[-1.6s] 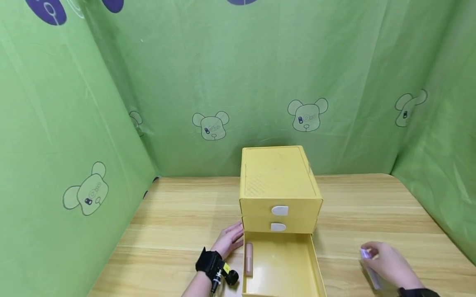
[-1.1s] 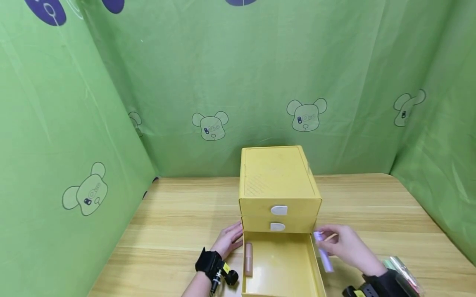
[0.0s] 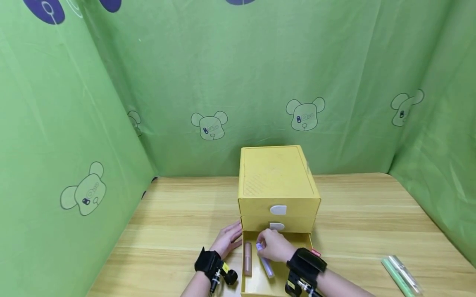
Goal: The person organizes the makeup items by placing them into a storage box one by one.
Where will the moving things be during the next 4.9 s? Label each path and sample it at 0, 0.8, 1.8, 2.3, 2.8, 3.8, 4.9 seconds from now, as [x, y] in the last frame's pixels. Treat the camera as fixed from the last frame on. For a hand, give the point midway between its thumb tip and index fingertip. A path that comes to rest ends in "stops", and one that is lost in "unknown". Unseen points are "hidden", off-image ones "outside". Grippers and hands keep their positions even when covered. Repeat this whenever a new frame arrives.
purple cosmetic tube: [265, 260] [257, 260] stops
green cosmetic tube: [397, 278] [397, 278] [397, 278] [397, 278] hidden hidden [384, 268]
right hand: [271, 248] [269, 249] [265, 246] [280, 255] [339, 234] unknown

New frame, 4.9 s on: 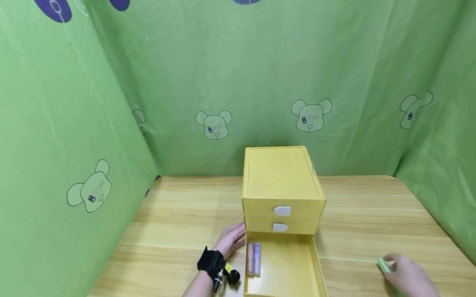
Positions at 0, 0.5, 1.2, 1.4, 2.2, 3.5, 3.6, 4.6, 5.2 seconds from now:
green cosmetic tube: [390, 273] [335, 250] [285, 257] [281, 262] [267, 262] stops
right hand: [391, 264] [339, 240] [291, 249] [287, 253] [278, 253] [276, 253] [277, 254] [369, 233] unknown

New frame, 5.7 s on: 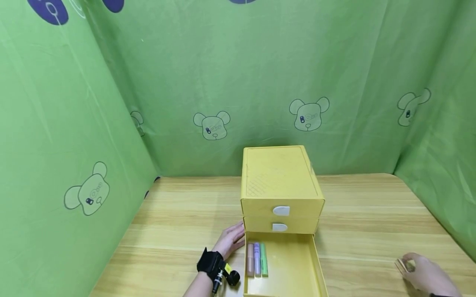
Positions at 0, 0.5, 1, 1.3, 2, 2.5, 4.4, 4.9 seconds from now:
shiny gold cosmetic tube: [408, 274] [397, 271] [357, 251] [327, 255] [283, 260] [276, 260] [270, 254] [270, 254]
right hand: [412, 265] [398, 257] [361, 240] [329, 244] [288, 253] [286, 254] unknown

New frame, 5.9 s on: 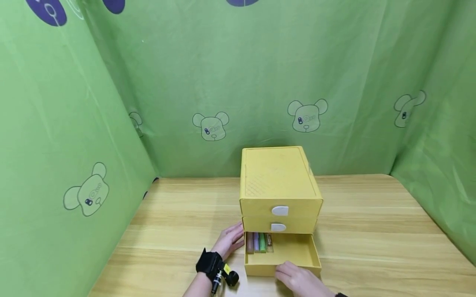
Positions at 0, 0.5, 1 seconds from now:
yellow storage box drawer: [282, 254] [279, 245] [278, 241]
right hand: [284, 280] [289, 253] [285, 246]

